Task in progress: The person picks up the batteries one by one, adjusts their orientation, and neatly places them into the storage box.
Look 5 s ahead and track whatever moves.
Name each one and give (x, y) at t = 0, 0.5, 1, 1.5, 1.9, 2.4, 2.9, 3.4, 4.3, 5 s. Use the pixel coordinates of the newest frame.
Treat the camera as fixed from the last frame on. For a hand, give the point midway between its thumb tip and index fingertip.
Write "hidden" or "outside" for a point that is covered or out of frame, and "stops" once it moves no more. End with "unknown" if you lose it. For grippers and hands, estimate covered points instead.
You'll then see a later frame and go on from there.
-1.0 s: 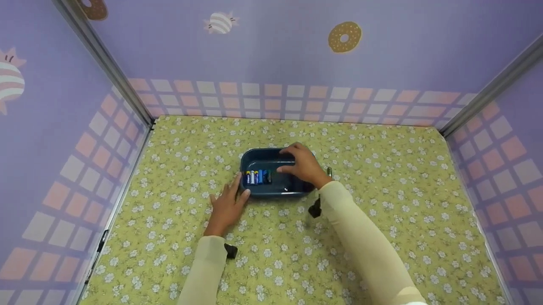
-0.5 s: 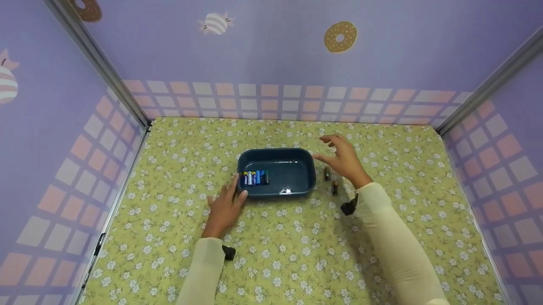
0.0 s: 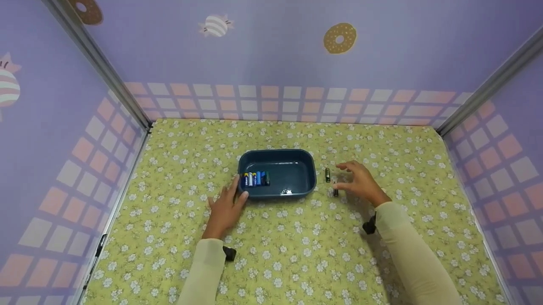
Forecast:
black battery with gold tip: (335, 191) (336, 188) (336, 188) (330, 173) (315, 167) (288, 162) (274, 169) (273, 175) stops
right hand: (330, 172) (329, 186) (330, 187) (324, 173) (310, 165) (283, 161) (271, 168) (268, 173) (266, 177) (283, 154)

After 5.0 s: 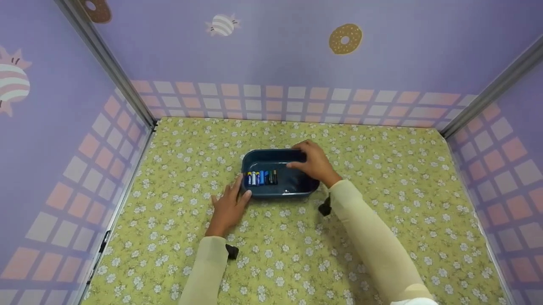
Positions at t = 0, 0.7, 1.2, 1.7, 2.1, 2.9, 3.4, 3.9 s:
dark green battery: (331, 175) (331, 175) (331, 175) (331, 175) (331, 166) (299, 157) (283, 166) (280, 175)
right hand: (286, 154) (328, 159) (327, 173) (327, 174) (326, 164) (295, 156) (279, 165) (277, 174)

